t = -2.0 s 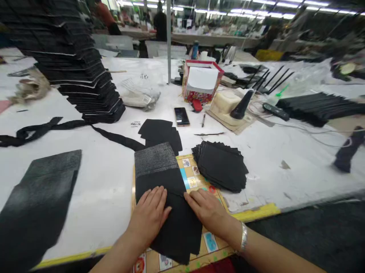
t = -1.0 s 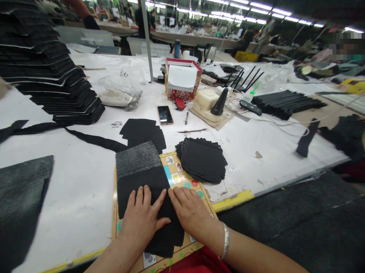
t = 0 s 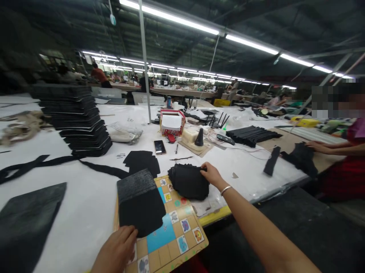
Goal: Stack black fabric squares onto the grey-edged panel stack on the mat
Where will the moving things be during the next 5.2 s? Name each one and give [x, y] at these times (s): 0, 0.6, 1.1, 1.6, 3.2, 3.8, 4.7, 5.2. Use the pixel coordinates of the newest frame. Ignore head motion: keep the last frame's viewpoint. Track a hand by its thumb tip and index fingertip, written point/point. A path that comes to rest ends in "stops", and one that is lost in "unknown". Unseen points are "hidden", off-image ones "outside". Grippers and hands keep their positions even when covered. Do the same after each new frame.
black fabric square: [190, 181] [175, 177] stops
black fabric square: [140, 203] [140, 205] [197, 164] [160, 202] [144, 216] [191, 176] [154, 249] [152, 248]
left hand: [130, 241]/[140, 233] [120, 239]/[125, 233] [135, 232]/[135, 225] [104, 226]/[107, 220] [137, 250]/[146, 241] [141, 227]/[139, 213] [131, 243]/[131, 233] [131, 243]/[130, 233]
right hand: [203, 172]/[201, 167] [142, 222]/[144, 231] [199, 157]/[198, 165] [144, 236]/[144, 240] [155, 221]/[151, 228] [189, 175]/[185, 175] [138, 229]/[140, 223] [144, 227]/[137, 226]

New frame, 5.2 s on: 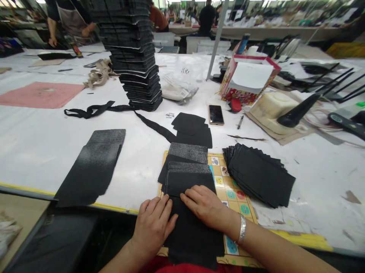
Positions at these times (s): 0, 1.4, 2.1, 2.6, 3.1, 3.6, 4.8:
black fabric square: [194, 227] [198, 232] [193, 233] [247, 180] [264, 179] [266, 176] [266, 176]
left hand: [174, 212]/[174, 201] [188, 225]/[193, 198] [180, 216]/[178, 197] unknown
right hand: [188, 203]/[181, 197] [221, 211]/[210, 201] [210, 206]/[205, 200] [267, 175]/[268, 174] [266, 169]/[264, 168] [191, 214]/[191, 200] unknown

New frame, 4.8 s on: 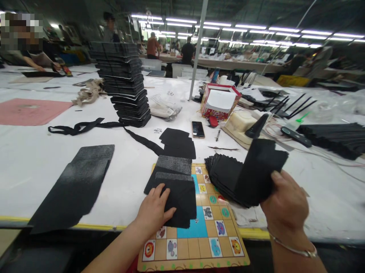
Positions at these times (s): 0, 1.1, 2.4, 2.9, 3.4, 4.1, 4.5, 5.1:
black fabric square: hidden [185, 233] [183, 232] [182, 233] [182, 234] [185, 237] [178, 234] [233, 186]
left hand: [171, 205]/[169, 190] [167, 220]/[170, 213] [171, 215]/[168, 198] [171, 213]/[172, 198] [176, 219]/[175, 200] [181, 229]/[185, 202] [170, 219]/[167, 200] [153, 221]/[157, 208]

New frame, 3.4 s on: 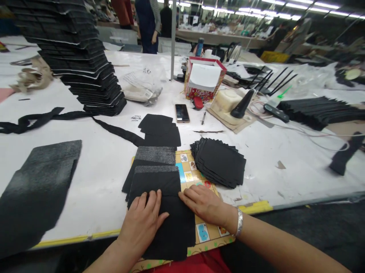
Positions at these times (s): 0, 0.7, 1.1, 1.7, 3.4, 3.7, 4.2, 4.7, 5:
black fabric square: [170, 226] [173, 228] [165, 226] [219, 169] [223, 164] stops
black fabric square: [156, 181] [156, 181] [156, 181] [156, 181] [201, 162] [160, 222] [167, 223] stops
left hand: [164, 211]/[161, 192] [170, 219]/[171, 193] [157, 212]/[152, 194] [140, 216]/[142, 202] [149, 190]/[147, 177] [132, 205]/[139, 198] [147, 210]/[148, 198] [147, 210]/[148, 198] [151, 208]/[148, 191]
right hand: [187, 202]/[180, 196] [189, 205]/[182, 193] [184, 201]/[183, 193] [240, 161]/[237, 156] [214, 186]/[203, 175] [159, 226]/[158, 213] [156, 195]/[160, 190] [160, 195]/[154, 193] [159, 198]/[153, 193]

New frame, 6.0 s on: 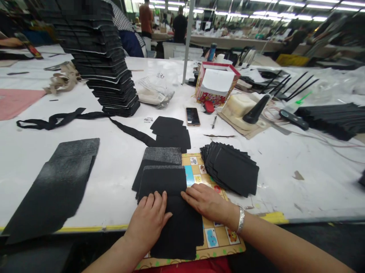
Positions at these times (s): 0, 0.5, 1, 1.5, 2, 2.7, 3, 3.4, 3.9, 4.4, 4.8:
black fabric square: [179, 226] [178, 227] [175, 224] [229, 176] [238, 173] stops
black fabric square: [163, 179] [163, 179] [163, 179] [163, 179] [167, 182] [170, 222] [171, 220] [171, 220] [166, 221] [171, 220] [171, 221]
left hand: [168, 210]/[167, 193] [173, 217]/[175, 193] [161, 215]/[158, 197] unknown
right hand: [189, 201]/[181, 195] [211, 203]/[203, 196] [189, 202]/[186, 197] [249, 169]/[244, 163] [171, 204]/[168, 195] [158, 192]/[160, 186] [158, 192]/[161, 189] [163, 195]/[157, 193] [163, 196]/[157, 193] [184, 193]/[177, 189] [185, 196]/[178, 191]

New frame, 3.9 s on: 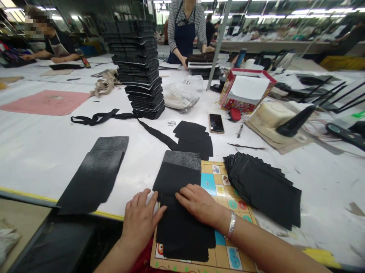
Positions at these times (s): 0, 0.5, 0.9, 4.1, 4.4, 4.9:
black fabric square: [185, 227] [193, 228] [193, 229] [275, 193] [269, 194] [269, 194]
black fabric square: [178, 171] [178, 171] [178, 171] [178, 171] [180, 178] [179, 185]
left hand: [163, 205]/[160, 192] [178, 210]/[175, 194] [183, 218]/[181, 195] unknown
right hand: [182, 201]/[177, 197] [205, 202]/[197, 197] [206, 206]/[198, 199] [298, 182]/[287, 172] [184, 213]/[183, 200] [189, 188]/[189, 197]

